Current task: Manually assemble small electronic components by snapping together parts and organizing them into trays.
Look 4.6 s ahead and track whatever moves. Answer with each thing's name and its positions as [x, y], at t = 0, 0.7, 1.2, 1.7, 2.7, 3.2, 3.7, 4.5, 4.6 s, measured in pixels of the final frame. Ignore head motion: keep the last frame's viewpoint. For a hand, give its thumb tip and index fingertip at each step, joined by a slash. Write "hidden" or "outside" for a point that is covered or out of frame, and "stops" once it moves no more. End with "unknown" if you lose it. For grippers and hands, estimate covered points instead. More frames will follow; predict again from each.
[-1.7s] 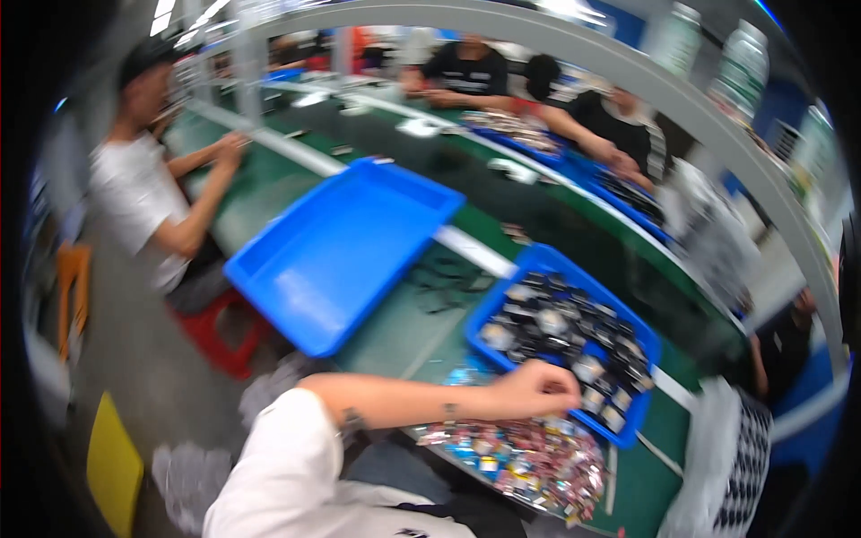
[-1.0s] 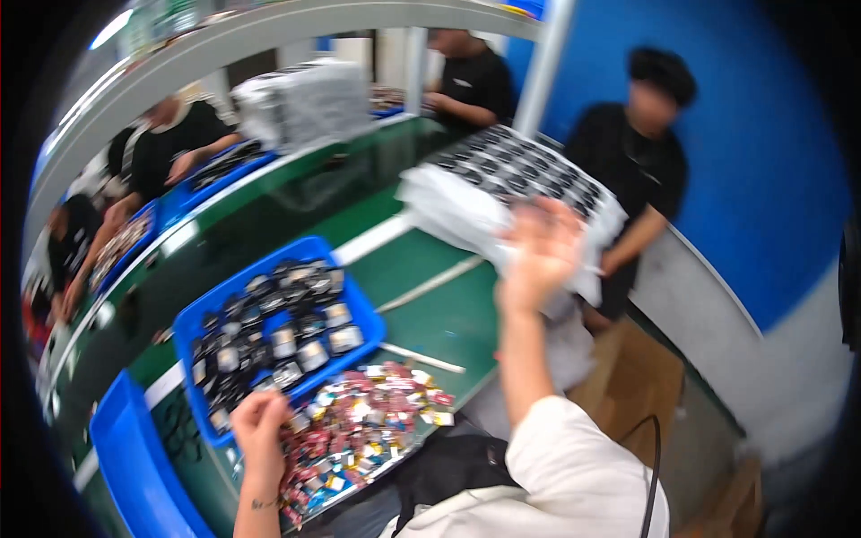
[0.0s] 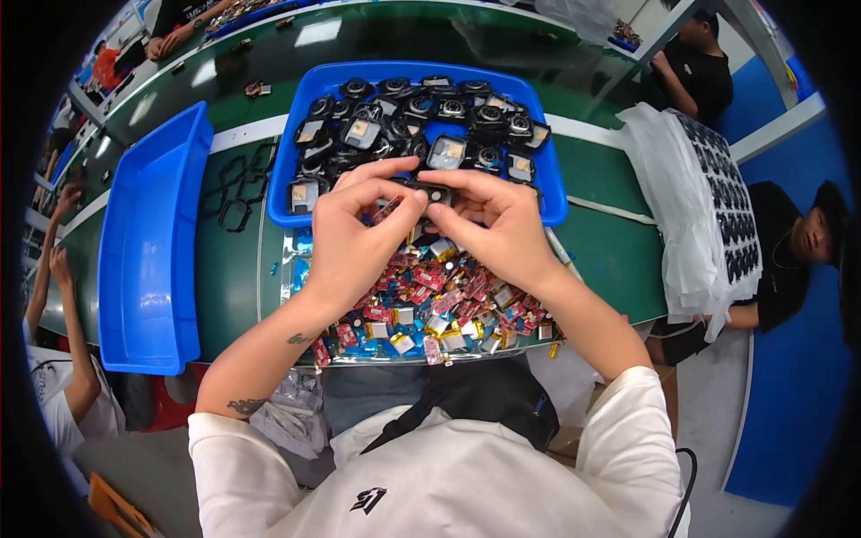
black plastic casing: [428, 192] [468, 188] [422, 179] [396, 190] [631, 88] [435, 57] hidden hidden hidden
red circuit board with battery: [389, 210] [402, 198] [411, 190] [382, 189] [636, 103] hidden hidden hidden hidden
left hand: [417, 202]/[417, 200] [457, 213]/[457, 201] [415, 202]/[419, 195] [380, 192]/[371, 183] [429, 183]/[430, 171] [416, 211]/[417, 185] [377, 149]/[386, 122] [508, 371]/[513, 361] [503, 371]/[508, 361]
right hand: [433, 209]/[424, 176] [484, 189]/[473, 173] [438, 183]/[437, 164] [412, 204]/[414, 178] [646, 68]/[640, 56] [421, 47]/[429, 46] unknown

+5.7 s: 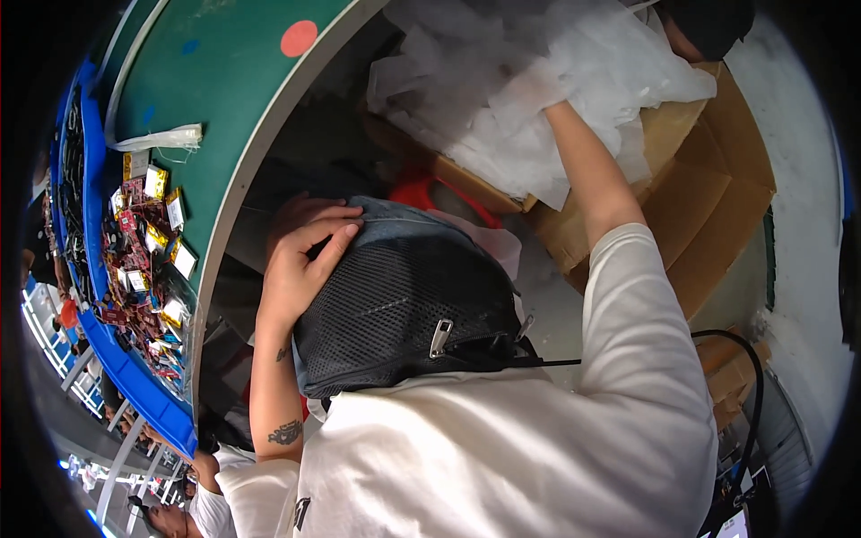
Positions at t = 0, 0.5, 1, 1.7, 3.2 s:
red circuit board with battery: hidden hidden [520, 135] [87, 371] hidden
white foam wrapping sheets: [538, 94] [576, 74] [147, 424] stops
left hand: [353, 228]/[354, 222] [347, 225]/[347, 220] [334, 315]/[332, 286] [109, 380]/[102, 379] unknown
right hand: [512, 85]/[510, 72] [503, 84]/[500, 76] [515, 129]/[500, 125] [106, 404]/[84, 383] unknown

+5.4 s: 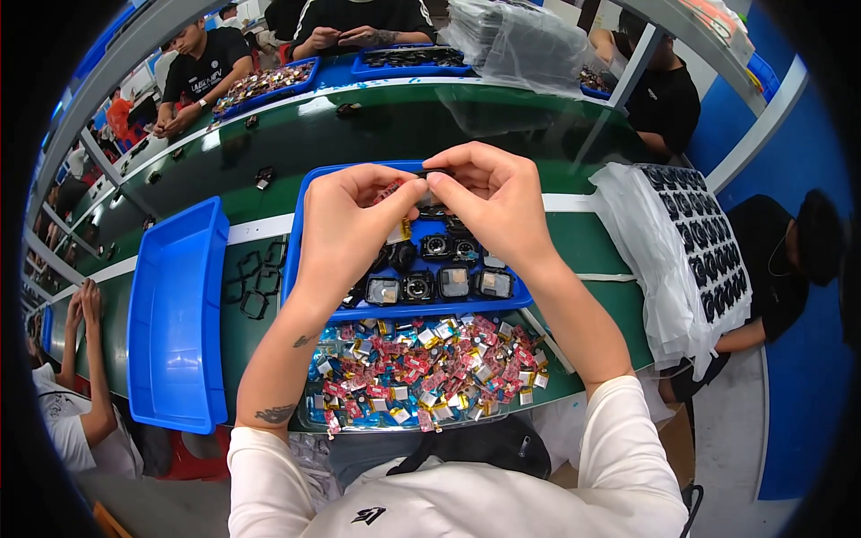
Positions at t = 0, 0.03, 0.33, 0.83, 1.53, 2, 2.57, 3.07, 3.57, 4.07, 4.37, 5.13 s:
red circuit board with battery: [412, 202] [412, 201] [417, 193] [434, 185] [428, 174] [336, 160] hidden hidden hidden hidden hidden [272, 164]
black plastic casing: [433, 176] [434, 176] [433, 175] [451, 172] [428, 163] [332, 152] hidden hidden hidden hidden hidden [275, 159]
red circuit board with battery: hidden hidden hidden hidden hidden hidden hidden hidden hidden hidden [462, 338] [419, 209]
left hand: [416, 185]/[413, 188] [419, 185]/[415, 186] [415, 182]/[411, 183] [427, 191]/[425, 194] [425, 176]/[420, 170] [344, 149]/[325, 151] [342, 127]/[344, 118] unknown
right hand: [431, 178]/[428, 164] [433, 176]/[429, 162] [440, 165]/[434, 150] [446, 165]/[446, 153] [438, 165]/[437, 151] [517, 120]/[513, 110] [543, 132]/[519, 110] unknown

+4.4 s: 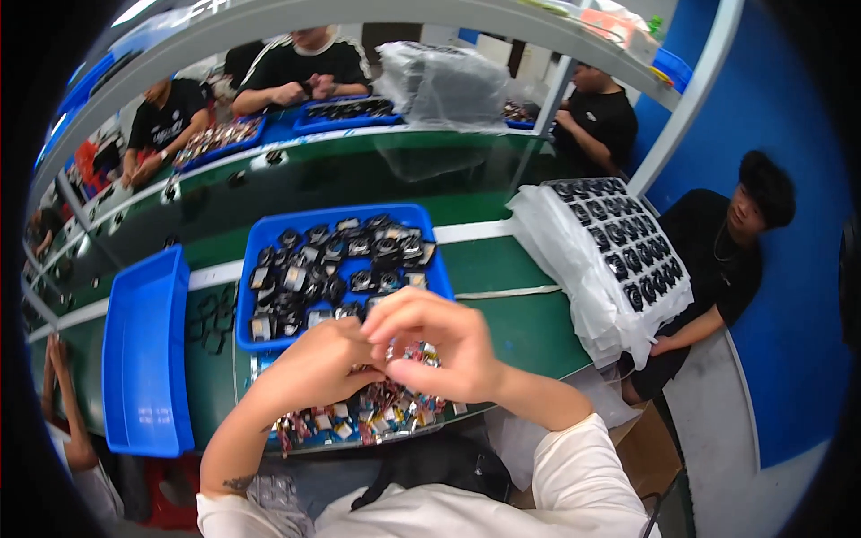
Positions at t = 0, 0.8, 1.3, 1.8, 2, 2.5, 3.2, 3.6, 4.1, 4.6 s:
red circuit board with battery: [383, 355] [323, 242] [319, 241] [309, 245] [306, 246] [307, 248] [277, 229] [271, 228] [292, 232] [295, 238]
left hand: [378, 380]/[381, 371] [307, 248]/[307, 236] [324, 251]/[321, 235] [322, 243]/[320, 235] [329, 239]/[333, 235] [332, 248]/[334, 249] [304, 222]/[310, 222] [302, 220]/[304, 224] [320, 225]/[322, 225] [320, 224]/[323, 225]
right hand: [394, 373]/[381, 345] [334, 243]/[337, 241] [358, 239]/[342, 218] [356, 228]/[355, 222] [355, 228]/[357, 222] [354, 236]/[353, 243] [351, 291]/[352, 272] [338, 236]/[344, 231] [346, 221]/[349, 212] [336, 225]/[334, 209]

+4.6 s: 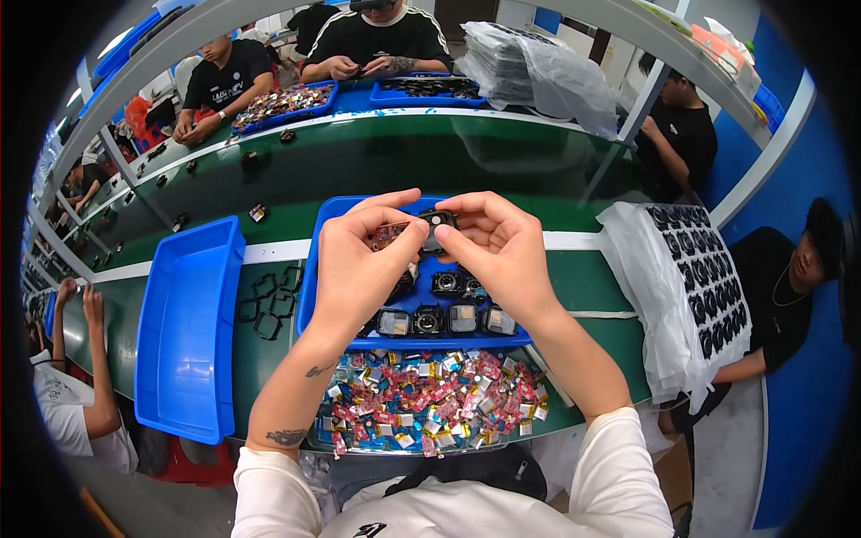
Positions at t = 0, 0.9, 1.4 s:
red circuit board with battery: [389, 235] [441, 227] [453, 217]
black plastic casing: [435, 227] [458, 226] [467, 215]
left hand: [422, 224]/[422, 224] [427, 233]/[424, 226] [442, 220]/[436, 220]
right hand: [442, 229]/[439, 209] [458, 218]/[460, 204] [467, 222]/[465, 200]

